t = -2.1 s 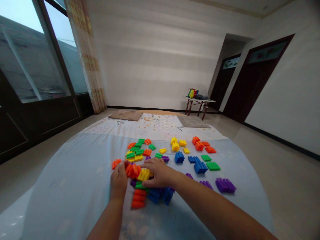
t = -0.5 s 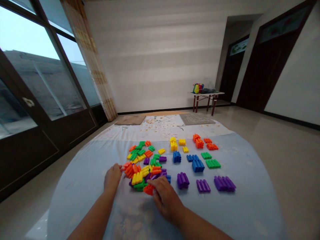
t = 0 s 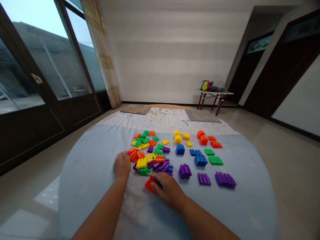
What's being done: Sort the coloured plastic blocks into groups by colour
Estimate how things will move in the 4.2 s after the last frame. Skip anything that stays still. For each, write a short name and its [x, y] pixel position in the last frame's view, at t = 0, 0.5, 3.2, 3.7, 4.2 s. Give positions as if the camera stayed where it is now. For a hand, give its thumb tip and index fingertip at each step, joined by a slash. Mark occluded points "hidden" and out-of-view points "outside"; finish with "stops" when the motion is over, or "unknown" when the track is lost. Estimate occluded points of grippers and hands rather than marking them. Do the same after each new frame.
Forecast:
orange ridged block: [150, 185] [148, 185] [210, 136] stops
right hand: [153, 185]/[148, 176] [147, 196]/[146, 178] [208, 138]/[211, 133] [212, 131]/[213, 128] [188, 142]/[185, 138]

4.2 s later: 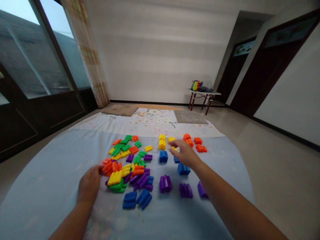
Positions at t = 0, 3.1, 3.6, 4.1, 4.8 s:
orange ridged block: [115, 167] [198, 138] stops
yellow ridged block: hidden hidden hidden [123, 170] [130, 177]
right hand: [171, 150]/[169, 146] [199, 142]/[197, 135] [200, 140]/[199, 132] [173, 153]/[170, 146] [119, 192]/[127, 173]

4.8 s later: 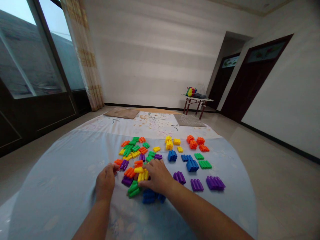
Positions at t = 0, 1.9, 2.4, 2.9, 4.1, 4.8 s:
yellow ridged block: [142, 176] [141, 191] [177, 138] stops
right hand: [138, 188]/[142, 170] [143, 193]/[140, 191] [178, 138]/[176, 137] [177, 140]/[176, 141] [178, 145]/[171, 137] [156, 179]/[158, 169]

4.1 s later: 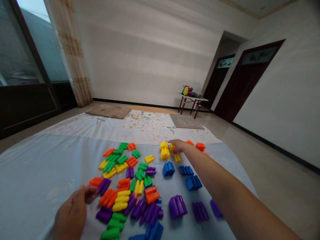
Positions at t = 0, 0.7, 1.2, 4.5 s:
orange ridged block: [151, 195] [150, 195] [135, 220] [205, 149]
right hand: [176, 153]/[168, 142] [148, 208]/[151, 191] [140, 236]/[136, 221] [183, 168]/[175, 162]

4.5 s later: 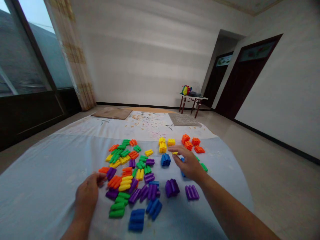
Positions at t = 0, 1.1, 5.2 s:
right hand: [173, 156]/[167, 151] [126, 197]/[120, 191] unknown

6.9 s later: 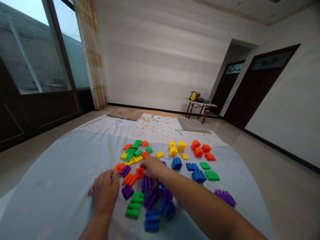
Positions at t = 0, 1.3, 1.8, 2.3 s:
orange ridged block: [141, 173] [175, 149] [202, 145] [196, 145]
right hand: [143, 173]/[142, 169] [176, 156]/[175, 144] [203, 149]/[199, 143] [198, 147]/[194, 142]

